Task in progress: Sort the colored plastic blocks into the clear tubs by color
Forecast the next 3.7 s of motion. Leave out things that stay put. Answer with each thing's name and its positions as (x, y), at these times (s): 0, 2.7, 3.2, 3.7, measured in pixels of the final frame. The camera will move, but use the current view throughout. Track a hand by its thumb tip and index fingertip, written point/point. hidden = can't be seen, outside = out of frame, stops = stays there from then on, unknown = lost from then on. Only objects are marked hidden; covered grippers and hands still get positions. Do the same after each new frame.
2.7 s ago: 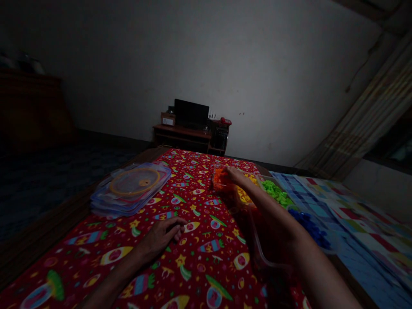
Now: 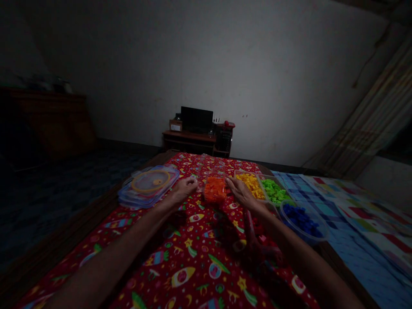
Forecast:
clear tub of orange blocks: (215, 191) (217, 180) (214, 178) (214, 178)
left hand: (198, 184)/(196, 186) (210, 180)/(207, 183) stops

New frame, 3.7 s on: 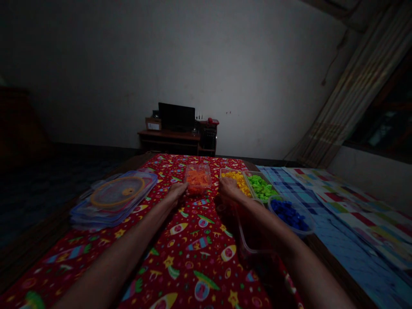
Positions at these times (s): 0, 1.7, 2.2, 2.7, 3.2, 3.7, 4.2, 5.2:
round yellow-rimmed lid: (118, 191) (116, 192) (131, 194) (151, 196) (260, 212) (313, 204) (295, 208) (295, 211)
round tub of blue blocks: (290, 216) (290, 216) (290, 216) (290, 216) (290, 216) (290, 216) (290, 216) (297, 222)
left hand: (192, 183)/(188, 189) (100, 194)/(86, 202) unknown
right hand: (222, 187)/(220, 185) (228, 205)/(230, 211) (249, 249)/(244, 249) (247, 279)/(238, 272) (287, 242)/(278, 233) (345, 204)/(344, 205) (313, 205)/(312, 208) (307, 207)/(311, 216)

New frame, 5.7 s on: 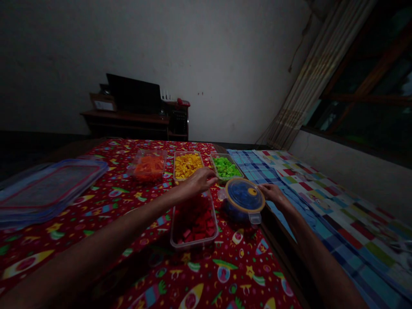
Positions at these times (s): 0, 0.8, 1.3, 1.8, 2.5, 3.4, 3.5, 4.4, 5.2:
round tub of blue blocks: (243, 203) (233, 211) stops
pink-rimmed rectangular lid: (51, 185) (42, 185) (94, 170) (186, 213) (239, 173) (235, 177) (233, 178) (193, 214) (194, 215)
left hand: (217, 179)/(216, 182) (60, 194)/(55, 199) (41, 175)/(38, 188) (162, 231)/(162, 240) (190, 203)/(198, 206) (195, 220)/(204, 216) (196, 208)/(203, 202) (179, 199)/(181, 194) (181, 203)/(179, 206)
right hand: (257, 185)/(256, 190) (231, 193)/(225, 191) (189, 215)/(183, 198) unknown

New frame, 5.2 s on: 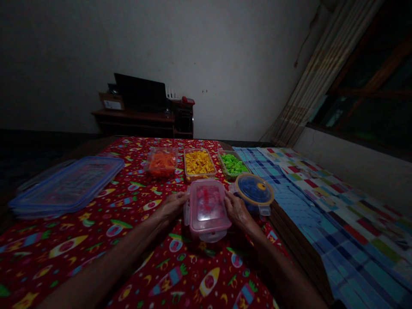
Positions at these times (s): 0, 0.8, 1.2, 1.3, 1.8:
left hand: (196, 196)/(193, 199) (194, 198)/(190, 198) (121, 191)/(119, 186) (102, 195)/(97, 194) (97, 191)/(90, 191)
right hand: (226, 199)/(219, 193) (207, 230)/(203, 210) (212, 222)/(204, 209) (211, 222)/(200, 211) (220, 215)/(209, 205)

